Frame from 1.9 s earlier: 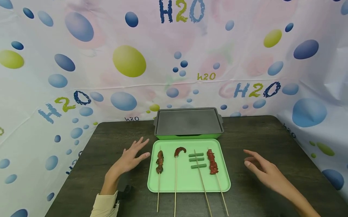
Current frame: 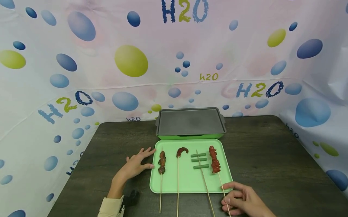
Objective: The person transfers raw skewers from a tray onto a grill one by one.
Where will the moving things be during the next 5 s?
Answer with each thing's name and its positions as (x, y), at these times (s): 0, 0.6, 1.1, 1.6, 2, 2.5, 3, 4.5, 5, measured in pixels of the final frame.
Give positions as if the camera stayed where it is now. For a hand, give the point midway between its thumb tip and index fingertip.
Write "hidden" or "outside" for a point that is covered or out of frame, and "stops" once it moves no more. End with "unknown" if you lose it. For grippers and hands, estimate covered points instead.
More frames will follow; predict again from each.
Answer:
red meat skewer: (216, 166) (196, 150) (178, 131) (169, 123) stops
right hand: (223, 195) (202, 179) (180, 155) (170, 141) (169, 138) (171, 139) (189, 149) (211, 194) (206, 197)

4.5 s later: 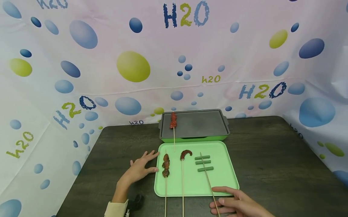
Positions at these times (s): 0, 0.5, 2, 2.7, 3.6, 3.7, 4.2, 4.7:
green bean skewer: (206, 169) (205, 169) (189, 124) (185, 121) stops
right hand: (215, 196) (211, 200) (193, 150) (188, 141) (198, 145) (203, 148) (218, 170) (216, 192)

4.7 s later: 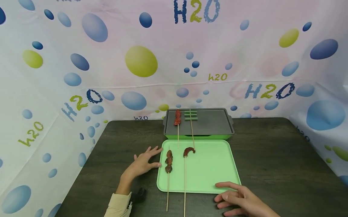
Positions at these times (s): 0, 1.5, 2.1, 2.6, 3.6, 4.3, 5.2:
curled octopus tentacle skewer: (185, 154) (187, 155) (203, 150) (206, 130) (203, 114) stops
right hand: (220, 190) (193, 195) (213, 197) (213, 170) (209, 139) (210, 139) (213, 170)

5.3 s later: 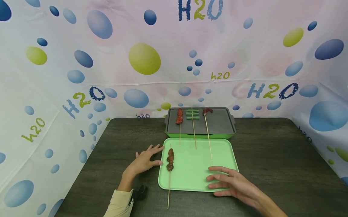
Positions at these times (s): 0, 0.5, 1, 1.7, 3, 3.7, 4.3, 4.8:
brown meat skewer: (170, 166) (170, 166) (170, 166) (171, 162) (173, 142) (191, 124) (210, 118) (221, 118)
right hand: (211, 173) (194, 186) (177, 187) (171, 183) (178, 166) (198, 146) (216, 138) (225, 135)

